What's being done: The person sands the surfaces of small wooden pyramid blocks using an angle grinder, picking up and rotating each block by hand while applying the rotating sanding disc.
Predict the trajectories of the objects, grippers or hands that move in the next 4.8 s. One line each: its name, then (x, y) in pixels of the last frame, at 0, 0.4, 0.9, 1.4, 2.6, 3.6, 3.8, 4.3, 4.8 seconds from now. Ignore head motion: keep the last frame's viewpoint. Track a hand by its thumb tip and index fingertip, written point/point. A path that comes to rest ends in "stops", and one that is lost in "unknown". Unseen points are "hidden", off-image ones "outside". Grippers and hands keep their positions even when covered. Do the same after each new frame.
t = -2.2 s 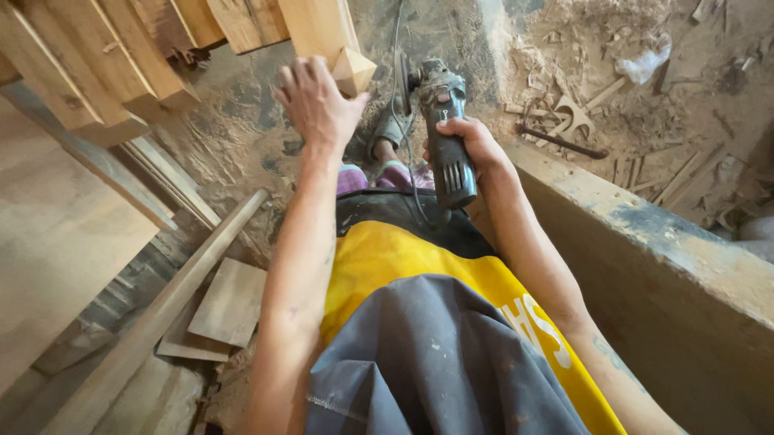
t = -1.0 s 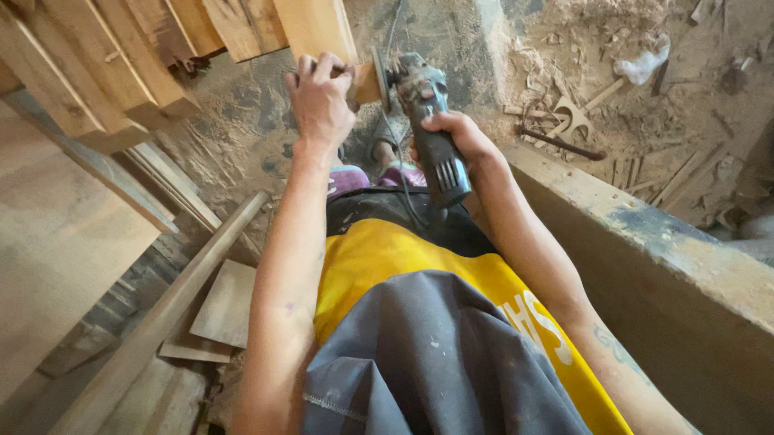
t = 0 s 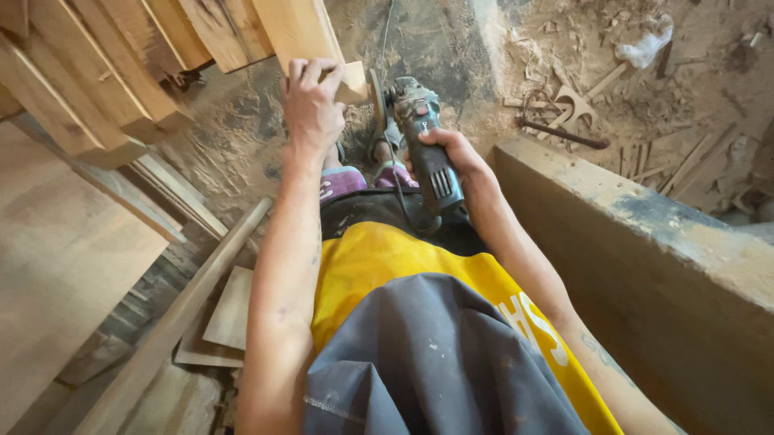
angle grinder: (422, 140) (422, 135) (422, 143) (450, 138) (477, 159) (473, 212) (463, 217) (501, 199) (453, 119)
wooden pyramid block: (351, 82) (351, 83) (348, 86) (334, 78) outside hidden hidden hidden hidden
wooden pyramid block: hidden hidden hidden hidden outside outside outside (311, 35) (348, 72)
left hand: (343, 103)/(344, 69) (343, 107)/(349, 77) (343, 110)/(345, 80) (342, 109)/(326, 71) outside outside outside (310, 66)/(302, 34) (349, 99)/(328, 52)
right hand: (426, 137)/(411, 151) (422, 132)/(407, 148) (420, 136)/(409, 151) (455, 135)/(440, 143) (488, 148)/(461, 149) (457, 232)/(461, 206) (445, 244)/(454, 212) (482, 232)/(481, 188) (430, 158)/(465, 104)

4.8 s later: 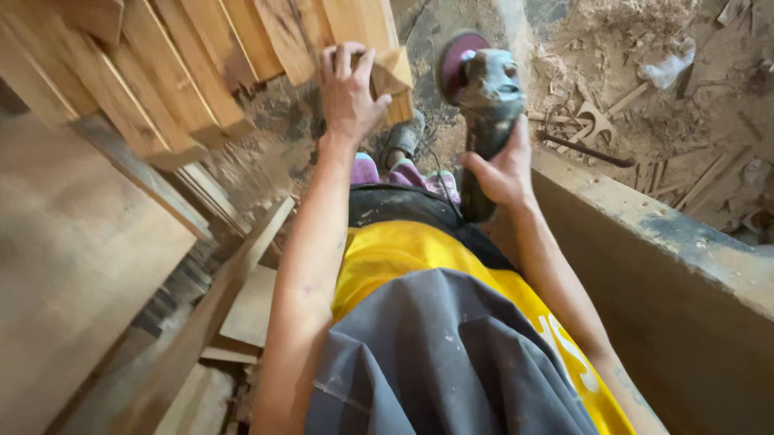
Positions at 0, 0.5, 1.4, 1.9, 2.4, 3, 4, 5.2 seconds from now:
angle grinder: (487, 118) (454, 112) (457, 119) (475, 123) (466, 116) (466, 120) (476, 119) (464, 119)
wooden pyramid block: (391, 70) (393, 76) (402, 77) (397, 82) (401, 88) (395, 84) (390, 86) (400, 82)
left hand: (388, 97)/(372, 51) (391, 103)/(382, 58) (397, 105)/(386, 61) (370, 101)/(381, 39) (393, 110)/(381, 76) (390, 109)/(380, 75) (363, 96)/(379, 57) (392, 103)/(382, 69)
right hand: (463, 155)/(500, 105) (437, 150)/(472, 118) (441, 149)/(474, 120) (455, 148)/(491, 124) (447, 151)/(484, 120) (448, 150)/(483, 122) (456, 148)/(493, 122) (450, 149)/(482, 119)

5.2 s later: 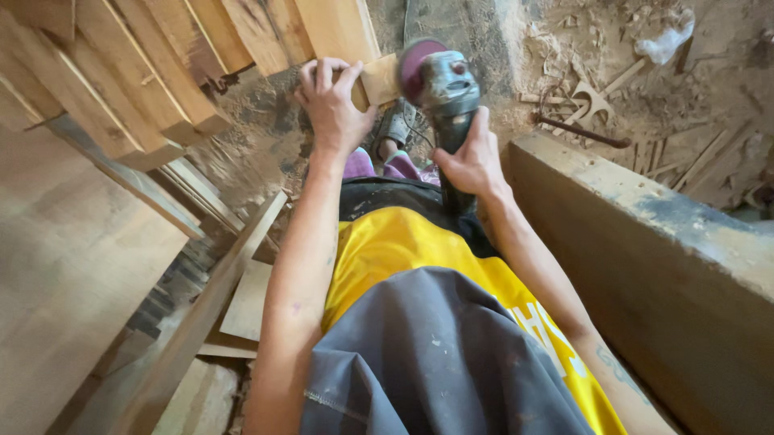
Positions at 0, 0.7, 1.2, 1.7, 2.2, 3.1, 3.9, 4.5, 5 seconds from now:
angle grinder: (450, 115) (466, 121) (437, 117) (440, 113) (468, 120) (455, 137) (466, 138) (447, 144) (449, 127)
left hand: (373, 101)/(360, 65) (388, 98)/(339, 72) (373, 102)/(361, 68) (371, 103)/(362, 68) (373, 111)/(363, 62) (373, 98)/(375, 75) (354, 82)/(371, 40) (364, 106)/(368, 66) (357, 99)/(369, 69)
right hand: (436, 147)/(469, 114) (446, 149)/(484, 120) (424, 150)/(458, 113) (427, 151)/(459, 112) (457, 142)/(466, 112) (461, 134)/(441, 142) (468, 138)/(454, 135) (451, 138)/(431, 147) (449, 125)/(433, 135)

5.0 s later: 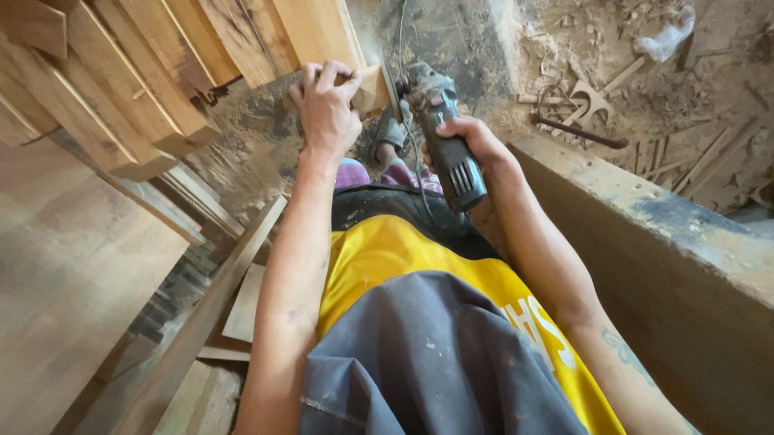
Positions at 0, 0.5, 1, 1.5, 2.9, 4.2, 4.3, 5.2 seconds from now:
angle grinder: (443, 133) (444, 144) (454, 143) (446, 146) (464, 143) (439, 143) (441, 156) (443, 149)
left hand: (352, 107)/(362, 78) (364, 116)/(361, 77) (372, 108)/(333, 79) (366, 112)/(366, 80) (376, 110)/(342, 70) (352, 108)/(362, 83) (354, 108)/(363, 82) (367, 114)/(371, 84)
right hand: (443, 130)/(428, 141) (443, 140)/(432, 153) (456, 140)/(443, 141) (449, 142)/(432, 147) (465, 139)/(452, 140) (439, 137)/(422, 149) (441, 148)/(425, 161) (447, 142)/(426, 155)

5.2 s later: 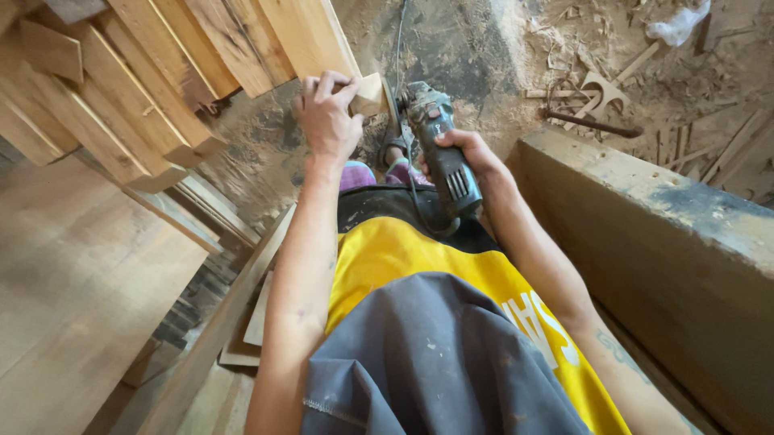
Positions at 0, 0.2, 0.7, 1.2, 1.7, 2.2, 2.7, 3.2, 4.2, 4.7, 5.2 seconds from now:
angle grinder: (439, 146) (441, 134) (446, 150) (474, 136) (491, 151) (504, 155) (513, 115) (433, 105) (412, 104) (442, 97) (429, 100)
wooden pyramid block: hidden hidden hidden outside outside outside (312, 80) (327, 89) (336, 86) (337, 78) (345, 83)
left hand: (361, 116)/(362, 86) (354, 111)/(363, 84) (365, 121)/(352, 90) outside outside outside (320, 101)/(291, 65) (334, 107)/(307, 72) (347, 105)/(323, 67) (338, 103)/(307, 45) (348, 103)/(326, 70)
right hand: (442, 139)/(423, 153) (441, 127)/(426, 137) (448, 143)/(435, 156) (481, 129)/(459, 128) (501, 161)/(474, 150) (516, 164)/(483, 146) (503, 154)/(504, 104) (429, 139)/(447, 90) (407, 138)/(430, 97) (430, 129)/(459, 89) (422, 136)/(446, 97)

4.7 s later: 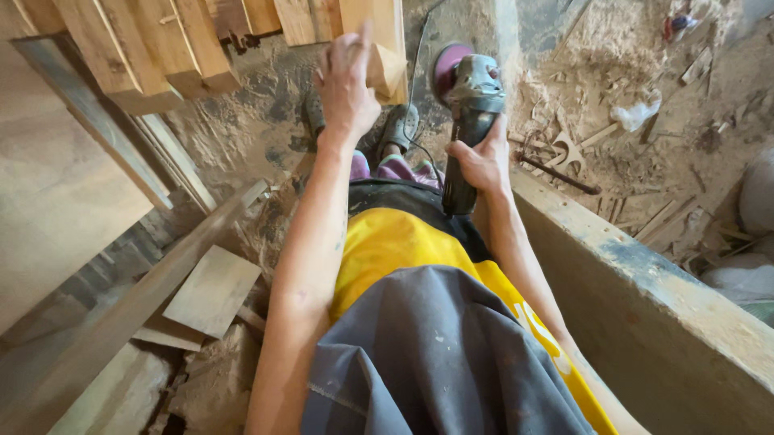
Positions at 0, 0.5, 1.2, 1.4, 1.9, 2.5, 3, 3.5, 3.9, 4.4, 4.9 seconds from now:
angle grinder: (470, 121) (460, 120) (439, 119) (454, 121) (452, 121) (470, 127) (442, 120) (443, 121) (445, 111) (477, 107) (459, 119)
left hand: (370, 95)/(364, 30) (377, 99)/(369, 61) (378, 99)/(368, 60) (381, 102)/(368, 60) (377, 105)/(371, 65) (380, 103)/(358, 66) (382, 98)/(372, 61) (386, 99)/(373, 61) (381, 91)/(370, 49) (370, 73)/(351, 20) (374, 83)/(359, 45)
right hand: (453, 146)/(487, 118) (443, 150)/(475, 122) (428, 153)/(460, 121) (439, 148)/(471, 120) (436, 149)/(468, 123) (450, 153)/(481, 129) (429, 149)/(461, 123) (429, 149)/(464, 121) (427, 143)/(464, 116) (454, 142)/(488, 109) (441, 147)/(473, 119)

